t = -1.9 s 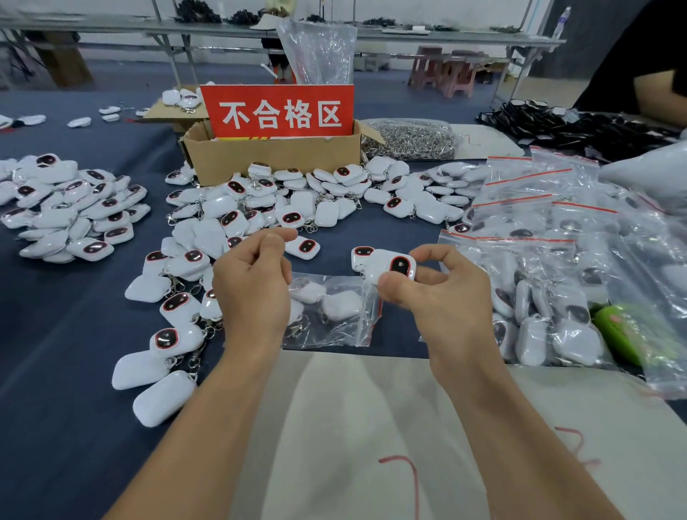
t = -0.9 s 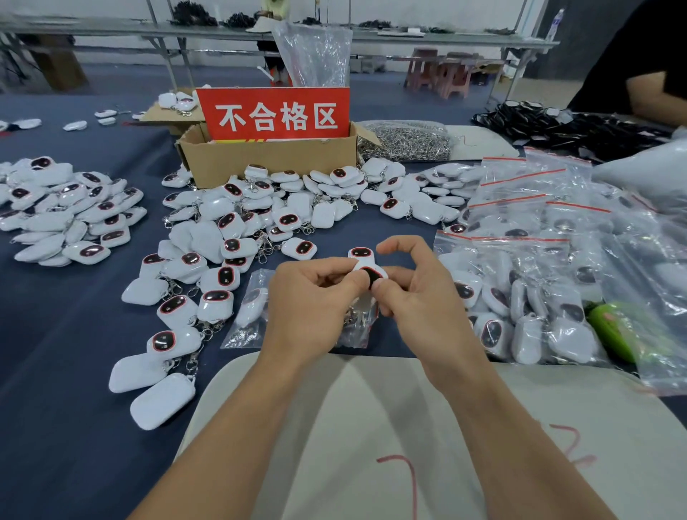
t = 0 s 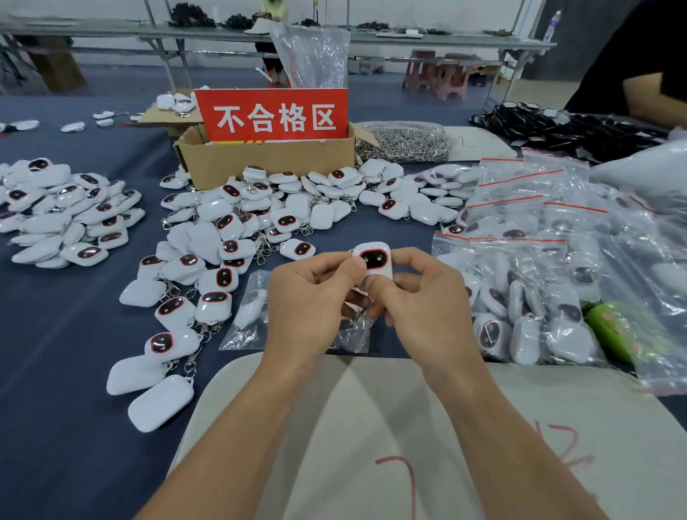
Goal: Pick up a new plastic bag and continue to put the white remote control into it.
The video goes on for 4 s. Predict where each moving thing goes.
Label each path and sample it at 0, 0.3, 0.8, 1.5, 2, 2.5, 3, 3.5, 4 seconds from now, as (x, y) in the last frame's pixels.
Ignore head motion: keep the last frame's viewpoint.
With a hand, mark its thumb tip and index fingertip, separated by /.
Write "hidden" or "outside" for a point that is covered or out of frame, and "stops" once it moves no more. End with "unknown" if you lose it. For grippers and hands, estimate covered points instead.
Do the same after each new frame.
white keychain remote: (372, 264) (386, 269) (382, 272) (385, 293) (330, 329) (330, 329) (330, 329) (330, 329) hidden
white keychain remote: (359, 256) (359, 256) (359, 256) (359, 256) (359, 256) (358, 250) (399, 277) (403, 267) (394, 278)
left hand: (362, 256)/(370, 255) (373, 280)/(374, 244) (368, 293)/(384, 235) (367, 299)/(373, 252) (262, 235)/(276, 211) (246, 257)/(260, 232) (267, 280)/(287, 256) (291, 305)/(329, 267) (334, 279)/(357, 254)
right hand: (363, 272)/(369, 266) (399, 272)/(387, 259) (385, 270)/(386, 245) (393, 274)/(400, 295) (408, 270)/(387, 266) (360, 261)/(366, 248) (405, 283)/(398, 278) (411, 269)/(402, 268) (397, 275)/(385, 280)

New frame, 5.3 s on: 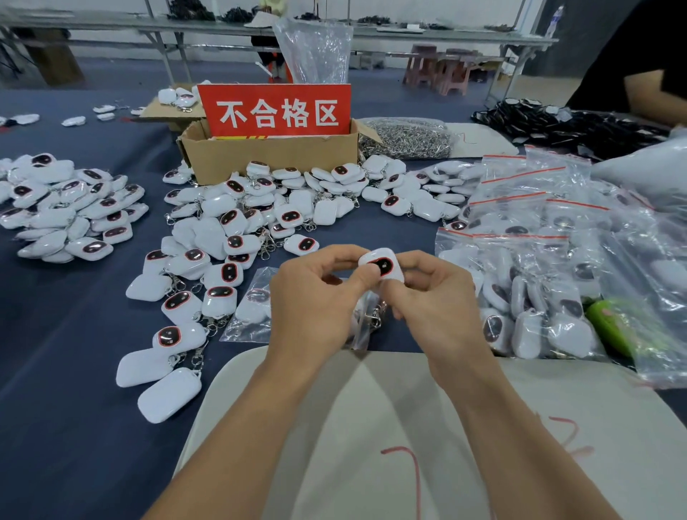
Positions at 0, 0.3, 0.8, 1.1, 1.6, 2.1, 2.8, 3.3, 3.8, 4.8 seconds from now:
white keychain remote: (381, 267) (388, 272) (386, 270) (385, 265) (388, 304) (371, 293) (333, 293) hidden hidden hidden
white keychain remote: (302, 246) (302, 246) (302, 246) (302, 246) (302, 246) (302, 246) (302, 246) (295, 238) (407, 253) (400, 287)
left hand: (377, 262)/(377, 253) (372, 280)/(376, 270) (381, 280)/(386, 245) (372, 259)/(379, 254) (261, 251)/(278, 225) (365, 303)/(346, 316) (254, 247)/(271, 238) (301, 269)/(310, 257) (297, 256)/(309, 230) (365, 274)/(385, 254)
right hand: (377, 278)/(373, 268) (391, 278)/(389, 260) (402, 259)/(392, 253) (395, 271)/(389, 276) (398, 290)/(407, 307) (382, 292)/(384, 316) (387, 253)/(363, 242) (316, 249)/(315, 246) (406, 256)/(404, 247) (403, 286)/(392, 280)

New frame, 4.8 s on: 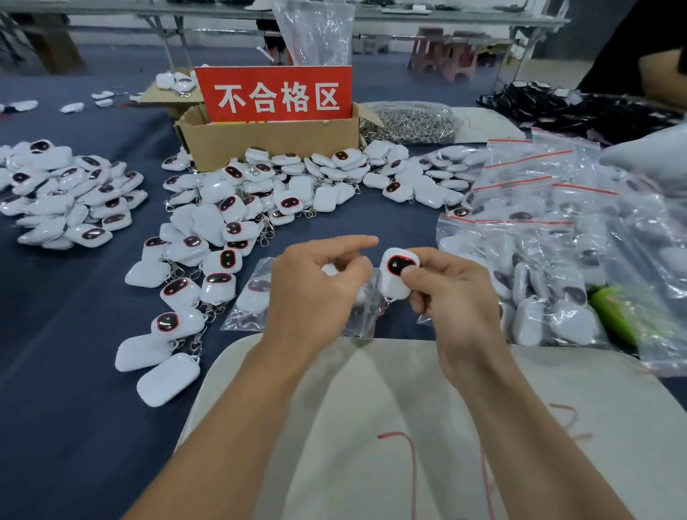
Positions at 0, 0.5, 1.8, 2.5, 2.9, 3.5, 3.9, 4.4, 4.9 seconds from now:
white keychain remote: (398, 273) (384, 265) (387, 251) (406, 244) (399, 268) (374, 270) (349, 313) stops
left hand: (363, 260)/(383, 239) (383, 257)/(394, 244) (376, 256)/(380, 235) (289, 228)/(278, 198) (379, 296)/(349, 314) (367, 282)/(356, 304) (225, 235)/(240, 249) (281, 254)/(300, 252) (281, 251)/(263, 216)
right hand: (402, 272)/(390, 266) (389, 277)/(378, 247) (409, 272)/(398, 223) (400, 263)/(414, 231) (397, 284)/(408, 253) (367, 306)/(369, 305) (410, 280)/(379, 275) (362, 239)/(357, 215) (287, 223)/(283, 192)

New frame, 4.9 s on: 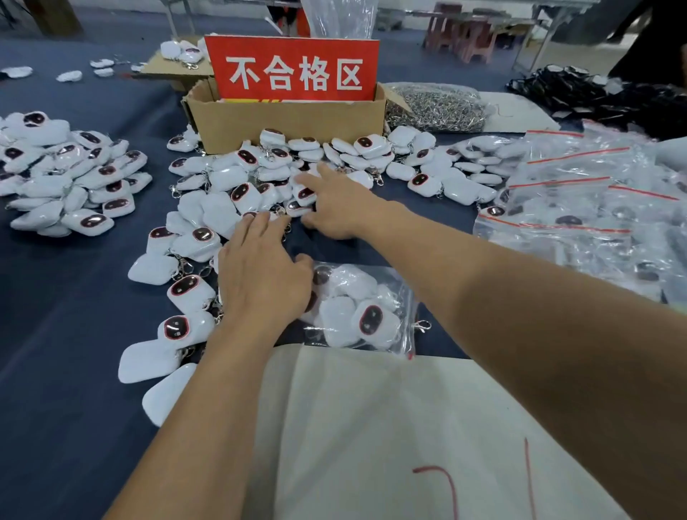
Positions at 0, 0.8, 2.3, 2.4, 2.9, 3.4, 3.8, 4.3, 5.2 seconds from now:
white keychain remote: hidden (455, 239) (480, 268) (481, 269) (449, 284) (460, 287) (443, 281) (449, 281) (458, 280)
left hand: (300, 249)/(280, 209) (295, 276)/(339, 246) (315, 254)/(352, 225) (328, 248)/(353, 219) (427, 289)/(425, 265) (437, 287)/(439, 278) (429, 258)/(417, 269) (435, 262)/(425, 278) (435, 281)/(439, 241)
right hand: (305, 216)/(301, 182) (444, 256)/(439, 274) (468, 267)/(449, 283) (467, 266)/(454, 287) (457, 255)/(442, 266) (435, 276)/(430, 291) (425, 292)/(403, 279) (421, 288)/(411, 267) (455, 255)/(442, 251)

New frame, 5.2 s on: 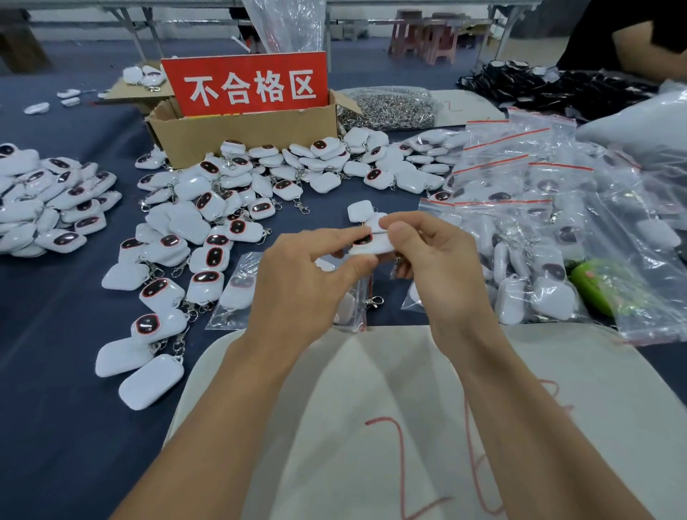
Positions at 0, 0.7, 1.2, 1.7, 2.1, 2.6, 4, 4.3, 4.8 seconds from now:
white keychain remote: (372, 243) (361, 261) (332, 283) stops
white keychain remote: (361, 211) (361, 211) (361, 211) (361, 211) (359, 217) (378, 225) (382, 274) stops
left hand: (373, 254)/(373, 220) (358, 264)/(336, 287) (248, 221)/(265, 235) (263, 230)/(280, 228) (293, 253)/(308, 246) (259, 244)/(276, 222) (273, 304)/(309, 242) (274, 304)/(306, 239) (266, 291)/(294, 233)
right hand: (392, 232)/(378, 228) (378, 258)/(391, 287) (370, 262)/(368, 272) (400, 234)/(379, 202) (378, 236)/(350, 212) (405, 221)/(375, 212) (403, 269)/(381, 258) stops

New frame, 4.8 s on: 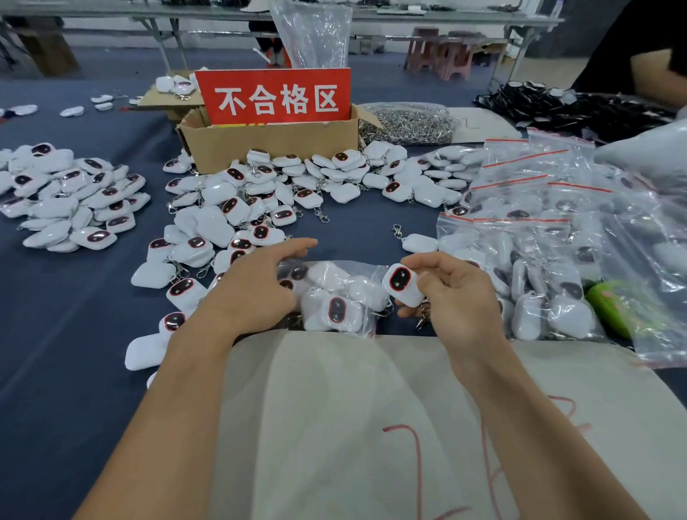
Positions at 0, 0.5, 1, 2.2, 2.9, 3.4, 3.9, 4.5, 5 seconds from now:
white keychain remote: (341, 313) (341, 313) (344, 312) (381, 303) (388, 294) (388, 294) (387, 293) (370, 294) hidden
white keychain remote: (404, 284) (407, 283) (408, 289) (387, 292) (395, 284) (394, 284) (394, 283) (383, 284) hidden
clear zip bag of remotes: (324, 298) (328, 297) (335, 298) (325, 295) (321, 295) (315, 295) (313, 296) (311, 293) (307, 284)
left hand: (285, 296)/(315, 241) (314, 302)/(349, 247) (297, 308)/(343, 274) (332, 322)/(354, 259) (309, 296)/(323, 237) (257, 288)/(298, 252) (332, 282)/(362, 247) (345, 277)/(369, 224) (333, 253)/(350, 205)
right hand: (425, 281)/(401, 270) (429, 281)/(404, 268) (424, 279)/(402, 273) (376, 298)/(383, 296) (386, 293)/(387, 286) (384, 296)/(385, 289) (384, 298)/(383, 288) (362, 300)/(383, 305) (353, 301)/(336, 267)

